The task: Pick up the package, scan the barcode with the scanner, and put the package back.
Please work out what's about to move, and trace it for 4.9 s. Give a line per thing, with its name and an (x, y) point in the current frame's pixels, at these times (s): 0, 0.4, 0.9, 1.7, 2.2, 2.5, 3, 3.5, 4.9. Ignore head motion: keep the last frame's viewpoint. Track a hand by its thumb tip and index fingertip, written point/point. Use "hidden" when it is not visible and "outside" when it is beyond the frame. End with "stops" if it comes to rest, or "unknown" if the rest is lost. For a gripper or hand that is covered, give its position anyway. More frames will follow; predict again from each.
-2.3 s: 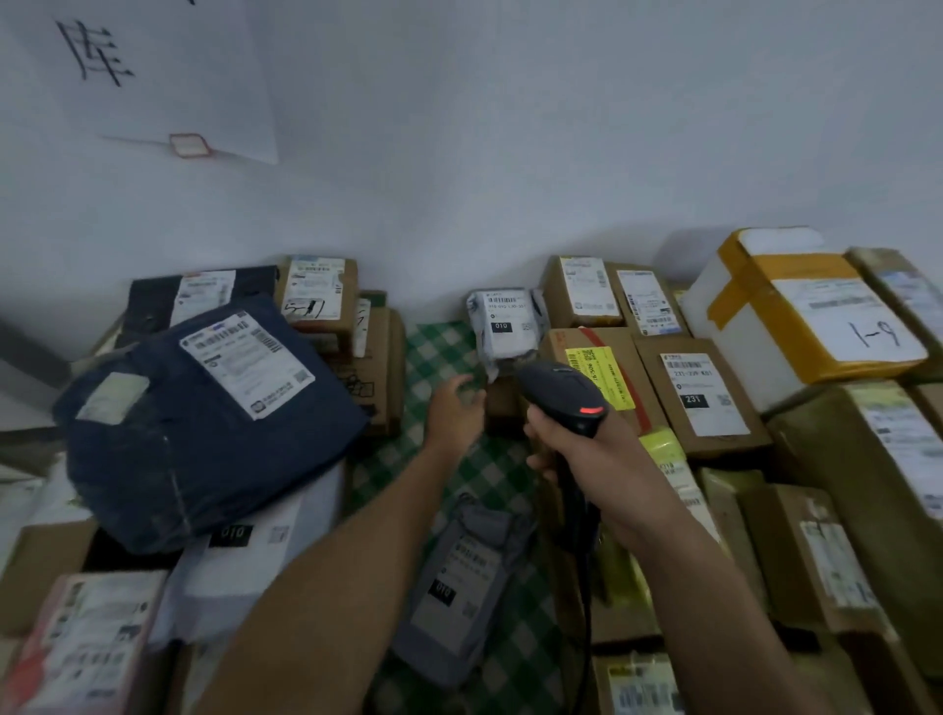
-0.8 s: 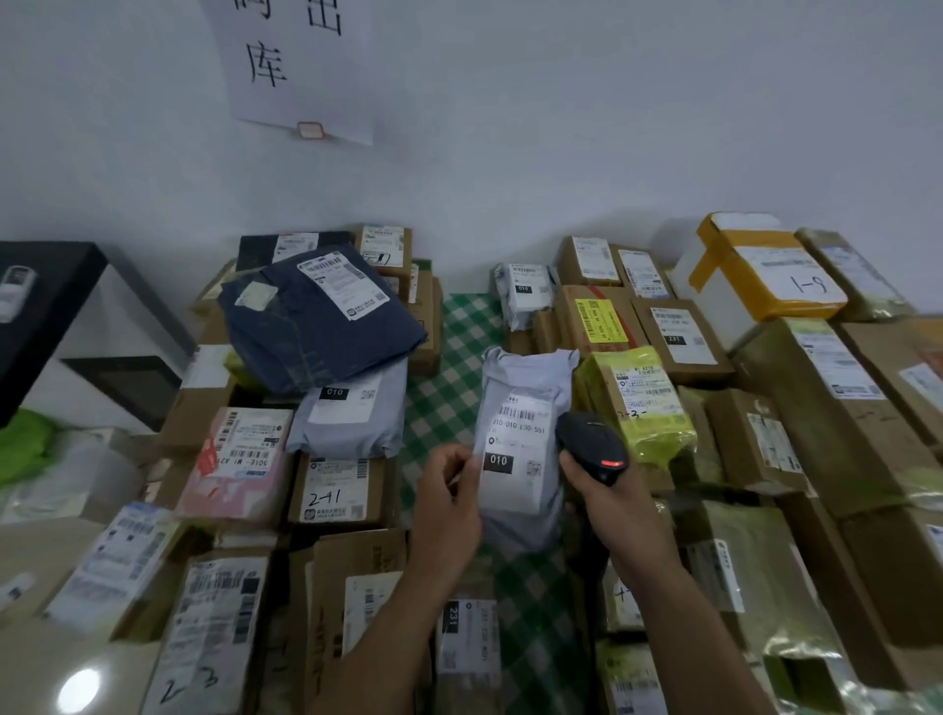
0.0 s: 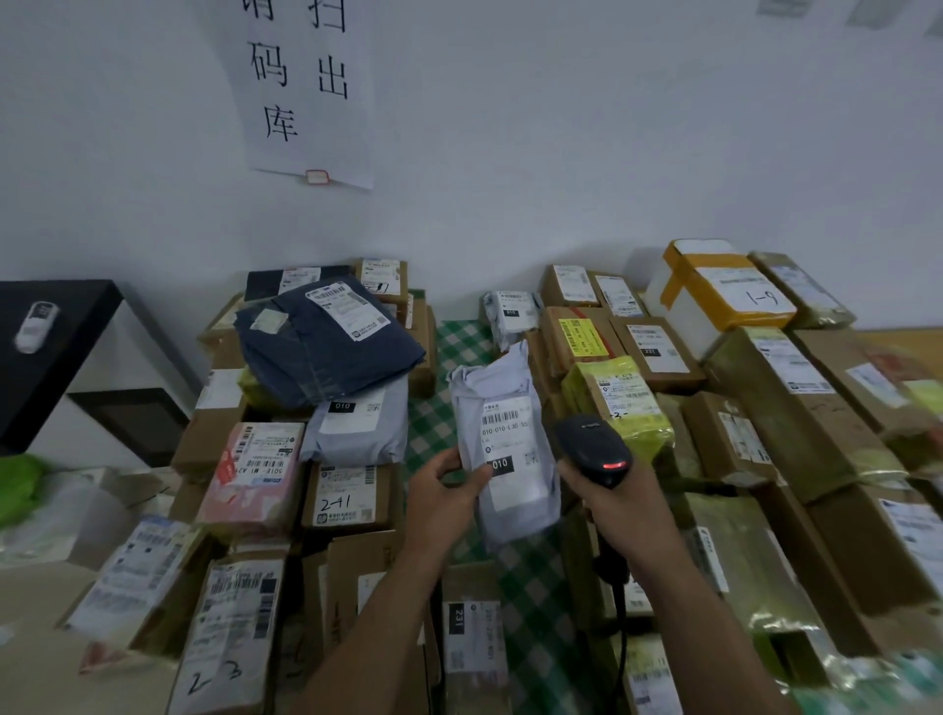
black barcode scanner: (594, 451) (546, 453) (543, 457) (573, 441) (566, 435) (562, 435) (555, 486) (597, 564) (605, 529)
small gray mailer bag: (505, 447) (493, 427) (487, 431) (512, 447) (517, 442) (517, 434) (520, 451) stops
small tape-wrapped box labeled 231: (474, 637) (474, 637) (474, 637) (474, 637) (474, 637) (474, 637) (474, 637) (474, 637) (513, 503)
left hand: (493, 466)/(477, 446) (487, 448)/(471, 431) (481, 452)/(465, 436) (496, 448)/(496, 447) (507, 472)/(506, 459) (512, 466)/(508, 448) (498, 562)/(499, 540) (509, 620)/(501, 562) (503, 546)/(485, 471)
right hand: (559, 466)/(573, 444) (520, 469)/(521, 454) (515, 469)/(521, 452) (548, 451)/(549, 441) (545, 447)/(548, 444) (540, 447)/(543, 442) (527, 497)/(533, 484) (565, 577)/(572, 562) (561, 542)/(571, 507)

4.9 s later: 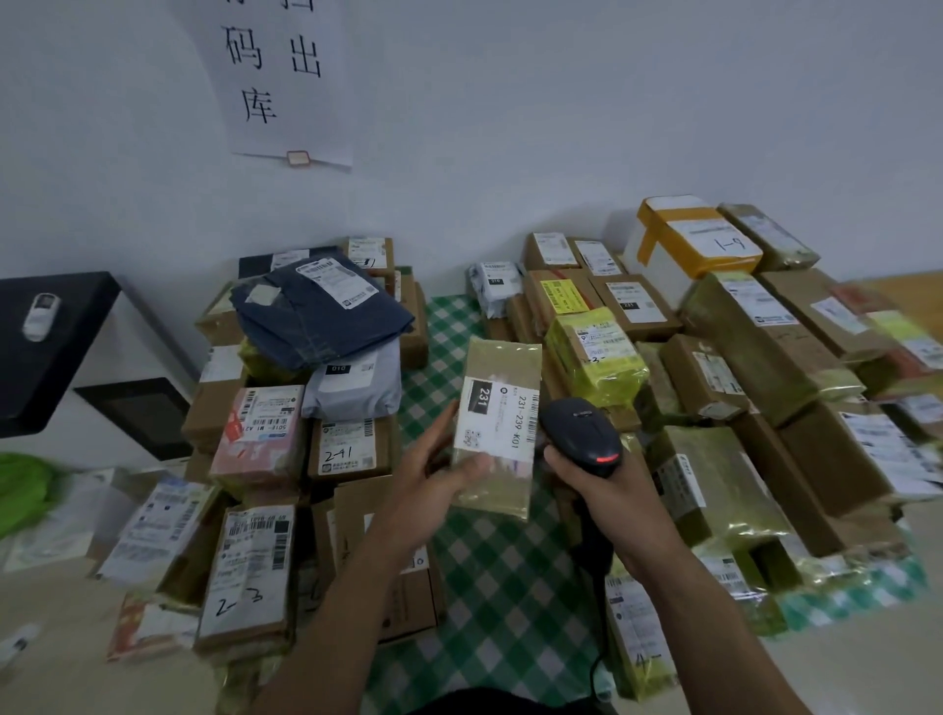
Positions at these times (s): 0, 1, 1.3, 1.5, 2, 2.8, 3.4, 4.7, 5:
black barcode scanner: (581, 438) (547, 455) (547, 456) (572, 452) (603, 459) (569, 466) (484, 506) (547, 453) (547, 448)
small tape-wrapped box labeled 231: (498, 427) (463, 362) (464, 366) (475, 366) (520, 477) (527, 480) (532, 502) stops
flat brown box with black lettering: (386, 563) (386, 563) (386, 563) (386, 563) (386, 563) (386, 563) (385, 549) (475, 378) (475, 378)
left hand: (490, 462)/(470, 398) (445, 371)/(460, 319) (448, 374)/(462, 322) (461, 378)/(461, 323) (534, 495)/(491, 464) (516, 487)/(513, 464) (406, 557)/(344, 519) (477, 359)/(478, 331) (477, 357)/(479, 330)
right hand: (541, 450)/(550, 425) (515, 476)/(522, 468) (516, 478)/(523, 475) (537, 467)/(544, 458) (570, 466)/(575, 458) (539, 478)/(543, 472) (456, 528)/(460, 517) (516, 472)/(523, 455) (517, 469)/(523, 458)

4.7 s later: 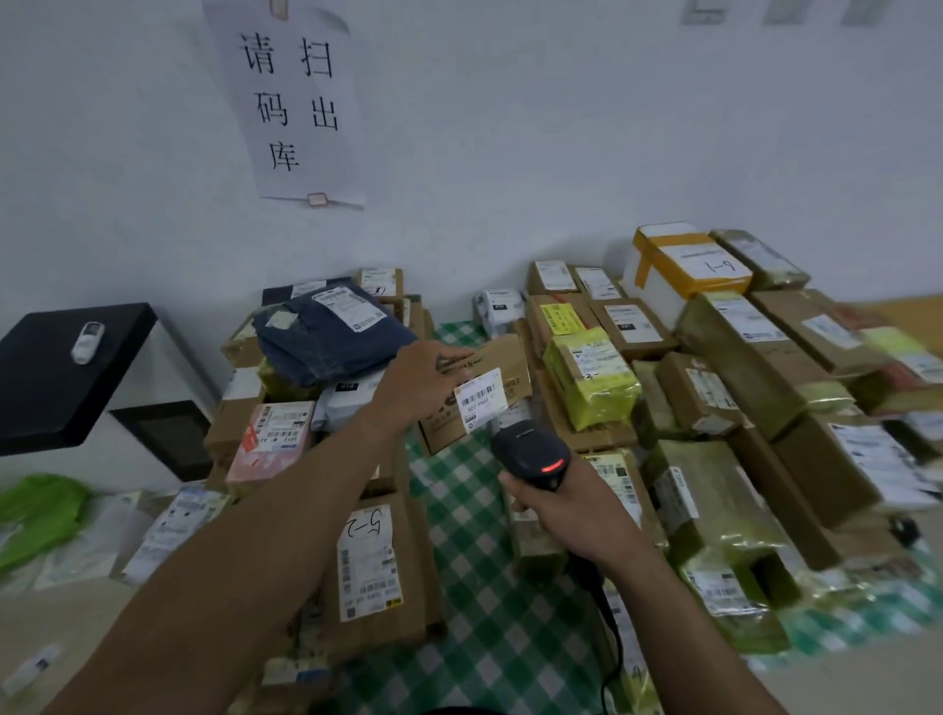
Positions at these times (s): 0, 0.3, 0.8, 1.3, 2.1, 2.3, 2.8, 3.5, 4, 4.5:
black barcode scanner: (532, 456) (532, 451) (531, 448) (557, 442) (547, 437) (534, 442) (470, 502) (445, 545) (507, 480) (516, 459)
flat brown box with black lettering: (473, 392) (473, 392) (462, 404) (496, 406) (512, 414) stops
brown box marked 5-2: (371, 572) (371, 572) (371, 572) (371, 572) (371, 572) (371, 572) (370, 557) (386, 567) (417, 442) (437, 390)
left hand: (471, 372)/(473, 347) (471, 371)/(474, 346) (452, 377)/(462, 364) (471, 398)/(476, 391) (512, 426)/(510, 420) (482, 438)/(479, 421) (405, 572)/(362, 515) (402, 597)/(361, 548) (425, 485)/(378, 426) (455, 431)/(400, 373)
right hand: (503, 473)/(510, 458) (503, 470)/(510, 461) (502, 465)/(508, 456) (532, 452)/(533, 452) (525, 446)/(528, 446) (509, 450)/(513, 451) (443, 519)/(451, 515) (419, 569)/(422, 562) (479, 495)/(487, 492) (488, 475)/(491, 473)

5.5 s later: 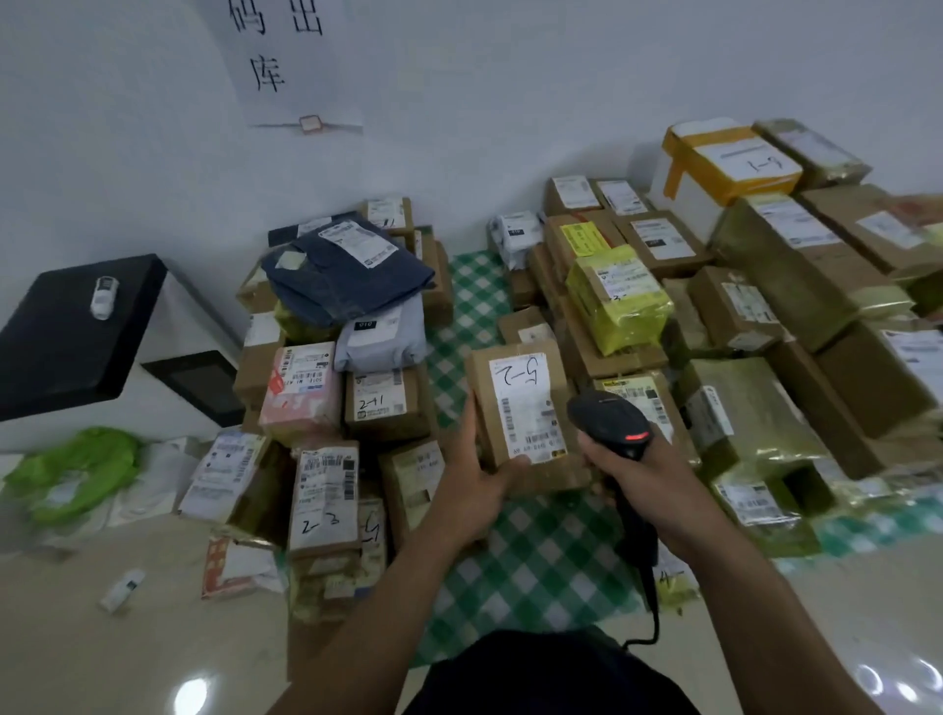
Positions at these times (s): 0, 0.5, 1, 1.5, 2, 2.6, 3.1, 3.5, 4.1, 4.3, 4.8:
black barcode scanner: (610, 426) (634, 504) (667, 544) (585, 557) (486, 531) (498, 504) (559, 480) (614, 466) (634, 501) (637, 500) (642, 449)
brown box marked 5-2: (526, 414) (573, 581) (589, 555) stops
brown box marked 2-3: (326, 500) (326, 500) (326, 500) (326, 500) (343, 501) (404, 501) (500, 496) (498, 454) (507, 445) (507, 444) (528, 402)
left hand: (529, 458)/(482, 386) (564, 632)/(544, 560) (585, 587)/(561, 548) (469, 558)/(439, 529) (361, 519)/(298, 523) (426, 549)/(389, 514) (512, 516)/(445, 474) (518, 488)/(440, 419) (541, 472)/(442, 403) (540, 473)/(447, 403) (543, 422)/(482, 378)
right hand: (580, 436)/(590, 422) (606, 515)/(612, 500) (638, 556)/(641, 537) (567, 578)/(568, 555) (469, 561)/(472, 538) (474, 528)/(481, 490) (538, 508)/(539, 457) (586, 487)/(594, 455) (604, 512)/(605, 489) (608, 510)/(611, 492) (616, 458)/(610, 453)

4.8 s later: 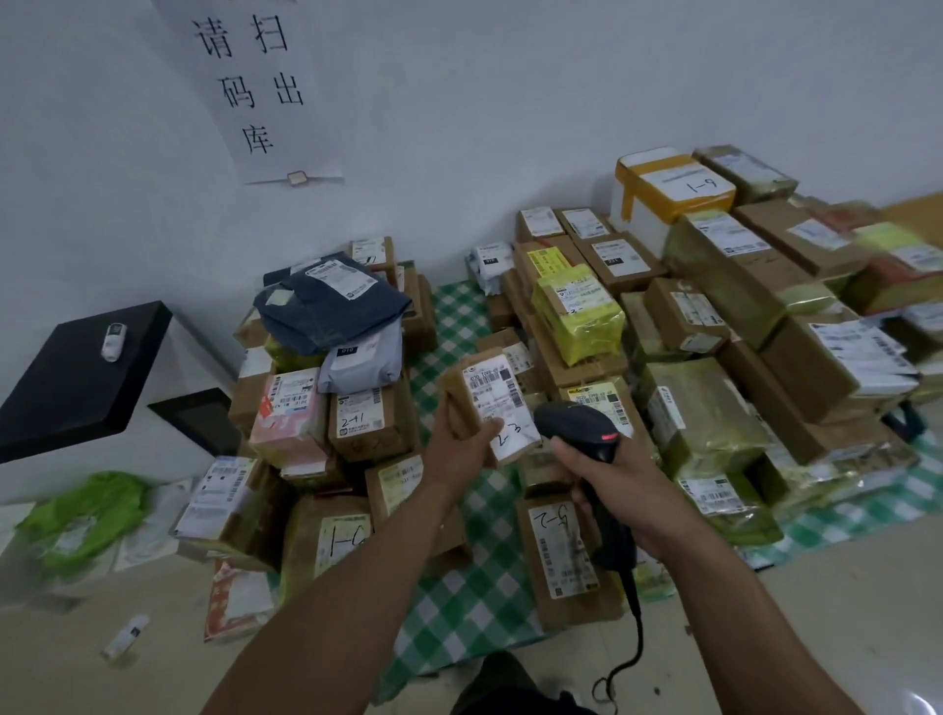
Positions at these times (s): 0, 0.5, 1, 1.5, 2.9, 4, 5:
black barcode scanner: (578, 432) (548, 377) (532, 365) (455, 337) (419, 360) (444, 311) (607, 332)
brown box marked 2-3: (492, 405) (502, 341) (507, 333) stops
dark blue mailer bag: (329, 304) (329, 304) (329, 304) (329, 304) (348, 371) (354, 323) (607, 271)
left hand: (503, 422)/(452, 388) (504, 344)/(503, 347) (509, 362)/(500, 349) (386, 328)/(379, 312) (297, 380)/(275, 366) (306, 364)/(288, 344) (552, 296)/(541, 278)
right hand: (554, 440)/(552, 438) (528, 382)/(528, 388) (513, 370)/(514, 367) (436, 343)/(441, 334) (396, 373)/(403, 364) (418, 321)/(422, 315) (578, 334)/(589, 327)

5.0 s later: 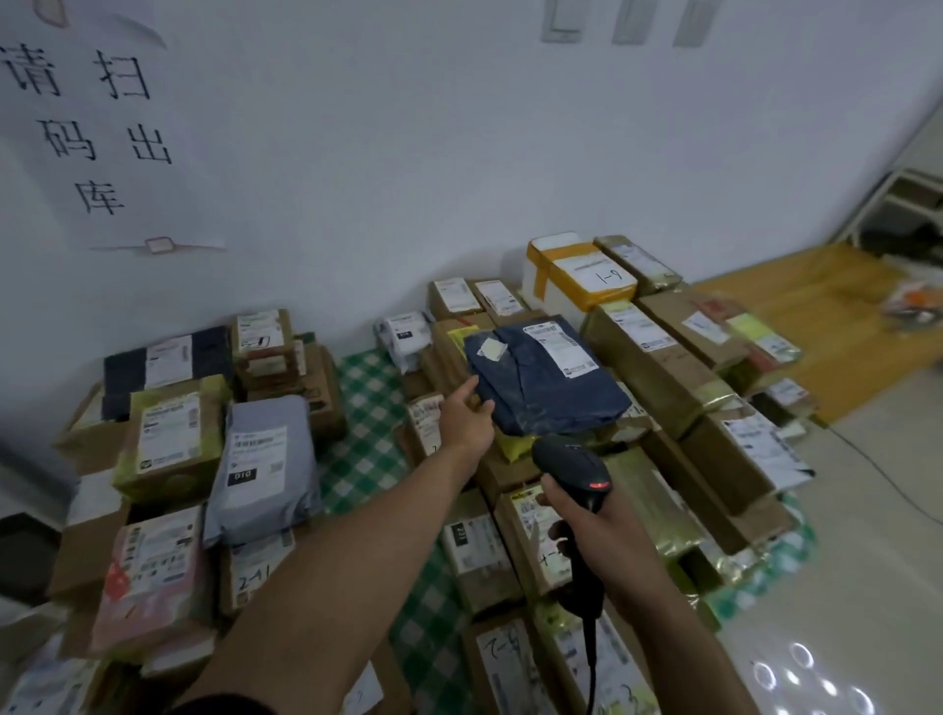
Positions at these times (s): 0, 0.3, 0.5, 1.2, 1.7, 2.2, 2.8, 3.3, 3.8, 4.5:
black barcode scanner: (573, 472) (525, 469) (467, 478) (424, 483) (473, 490) (507, 489) (472, 512) (473, 516) (532, 513) (486, 553)
wide light gray mailer bag: (262, 469) (262, 469) (262, 469) (274, 476) (393, 515) (405, 519) (377, 487) (379, 494) (451, 566) (447, 565)
left hand: (490, 400)/(474, 377) (458, 444)/(453, 420) (309, 470)/(303, 457) (253, 488)/(245, 474) (372, 529)/(340, 493) (385, 525)/(370, 498) (372, 502)/(351, 483) (374, 506)/(353, 490) (432, 567)/(415, 549) (403, 594)/(393, 579)
right hand: (544, 477)/(552, 463) (497, 477)/(503, 462) (442, 492)/(444, 478) (400, 500)/(404, 473) (430, 531)/(450, 480) (475, 521)/(491, 475) (447, 537)/(446, 515) (447, 541)/(446, 513) (503, 531)/(504, 529) (463, 577)/(464, 556)

